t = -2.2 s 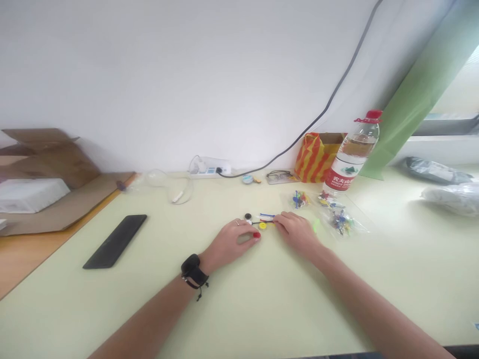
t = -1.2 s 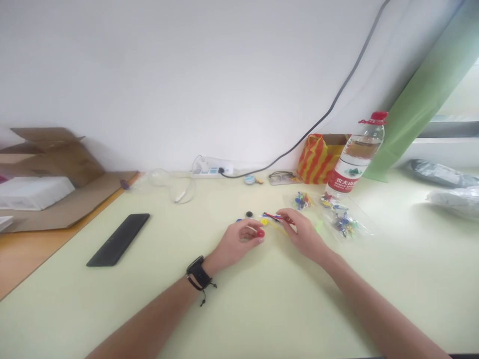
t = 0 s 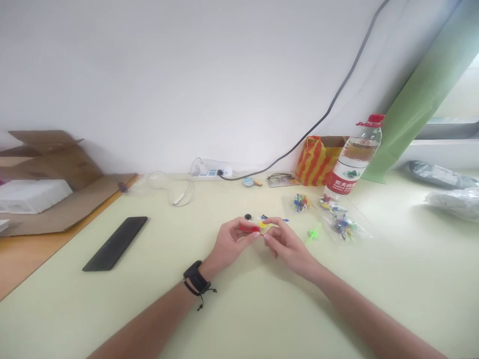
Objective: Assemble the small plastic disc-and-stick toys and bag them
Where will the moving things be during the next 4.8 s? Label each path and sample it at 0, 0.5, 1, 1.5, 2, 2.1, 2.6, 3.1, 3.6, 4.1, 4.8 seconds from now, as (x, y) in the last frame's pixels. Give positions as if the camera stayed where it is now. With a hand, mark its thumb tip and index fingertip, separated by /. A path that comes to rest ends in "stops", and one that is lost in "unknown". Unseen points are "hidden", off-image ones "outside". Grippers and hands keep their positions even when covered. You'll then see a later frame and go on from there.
red plastic disc: (255, 229) (257, 239) (252, 233) (257, 236) (259, 235) stops
red plastic stick: (254, 228) (259, 239) (256, 232) (256, 237) (260, 239) (261, 237) stops
left hand: (260, 235)/(256, 232) (261, 242)/(261, 241) (258, 236)/(256, 234) (258, 231)/(258, 228) (259, 234)/(260, 229) stops
right hand: (267, 234)/(265, 227) (272, 228)/(270, 225) (280, 239)/(277, 237) (278, 236)/(275, 240) (277, 235)/(276, 217) (276, 237)/(272, 248) (279, 229)/(279, 240) (279, 227)/(278, 236) (276, 237)/(278, 207) (275, 238)/(290, 262) (278, 230)/(271, 244)

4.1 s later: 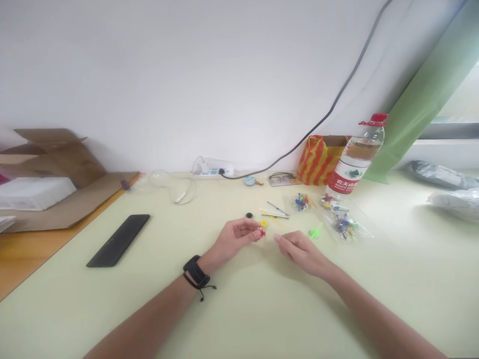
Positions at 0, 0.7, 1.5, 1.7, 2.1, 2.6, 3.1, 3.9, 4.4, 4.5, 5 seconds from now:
right hand: (276, 236)/(290, 260) (279, 228)/(272, 242) (284, 222)/(275, 239) (283, 222)/(274, 237) (281, 227)/(275, 225) (286, 221)/(274, 235) (282, 227)/(274, 217) (281, 226)/(270, 240) (281, 228)/(277, 242) (281, 228)/(290, 261) (284, 225)/(273, 248)

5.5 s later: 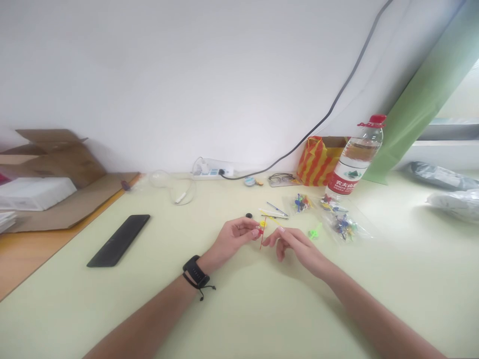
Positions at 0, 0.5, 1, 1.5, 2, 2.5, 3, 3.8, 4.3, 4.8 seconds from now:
right hand: (280, 227)/(272, 249) (275, 240)/(271, 231) (282, 226)/(272, 245) (278, 229)/(270, 246) (283, 227)/(291, 267) (287, 221)/(275, 243) (286, 222)/(274, 244) (277, 239)/(275, 210) (283, 226)/(278, 250) (282, 227)/(276, 248)

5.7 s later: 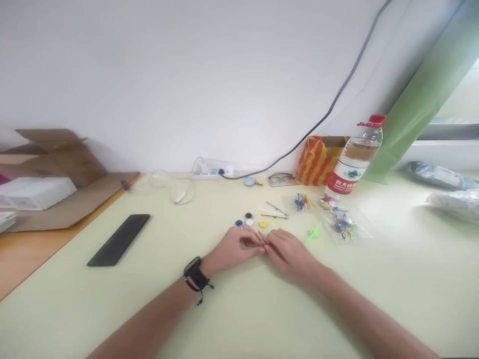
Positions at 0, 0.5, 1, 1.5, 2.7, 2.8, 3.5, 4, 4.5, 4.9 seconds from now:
red plastic stick: (262, 238) hidden hidden hidden (311, 230) stops
yellow plastic disc: (263, 223) (263, 223) (264, 225) (261, 235) (261, 245) (260, 242) (263, 237) (263, 238) (263, 240) (259, 232)
yellow plastic stick: (275, 221) (275, 221) (275, 221) (275, 221) hidden hidden (265, 232) (255, 236) (264, 241) (257, 237)
left hand: (267, 251)/(265, 251) (251, 231)/(256, 224) (261, 248)/(271, 231) (260, 245)/(268, 237) (265, 250)/(268, 247) (265, 247)/(268, 244) (270, 247)/(271, 234) (268, 240)/(271, 236) (268, 244)/(266, 239) (263, 239)/(259, 231)
right hand: (269, 248)/(271, 254) (267, 246)/(264, 247) (296, 230)/(294, 233) (289, 229)/(285, 228) (277, 244)/(276, 247) (278, 241)/(278, 244) (274, 233)/(268, 233) (273, 241)/(265, 244) (277, 230)/(276, 223) (273, 231)/(269, 228)

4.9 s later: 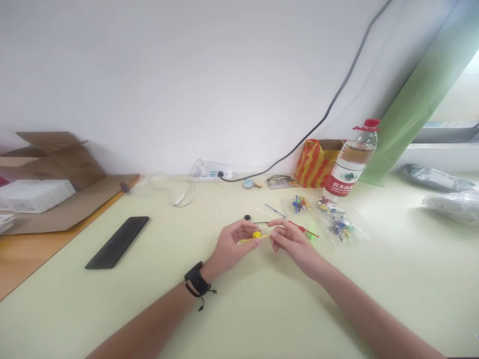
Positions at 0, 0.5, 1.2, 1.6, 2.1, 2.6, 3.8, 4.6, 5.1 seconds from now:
yellow plastic stick: (255, 238) (262, 241) (264, 244) (262, 236) (262, 237) (260, 232) (260, 236) (260, 241) (260, 236)
left hand: (261, 240)/(258, 233) (263, 246)/(265, 241) (261, 239)/(262, 234) stops
right hand: (271, 233)/(267, 230) (274, 230)/(271, 229) (275, 238)/(270, 226) (281, 228)/(279, 251) (280, 226)/(276, 243) (275, 234)/(269, 232) (282, 225)/(277, 243) (278, 228)/(276, 246) (278, 232)/(274, 239)

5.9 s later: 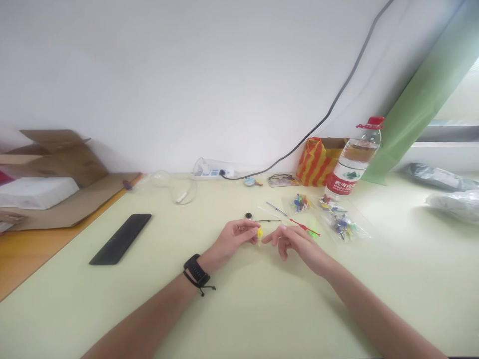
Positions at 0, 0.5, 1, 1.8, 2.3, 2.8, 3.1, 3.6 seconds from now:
left hand: (259, 231)/(262, 228) (260, 232)/(262, 229) (258, 230)/(261, 227) (258, 230)/(261, 228) (258, 230)/(260, 227) (259, 229)/(261, 227) (259, 230)/(261, 227) (267, 242)/(266, 242)
right hand: (281, 225)/(276, 248) (277, 232)/(274, 215) (277, 228)/(279, 254) (274, 234)/(274, 250) (277, 228)/(288, 260) (286, 218)/(277, 246) (282, 222)/(276, 242) (269, 245)/(273, 252)

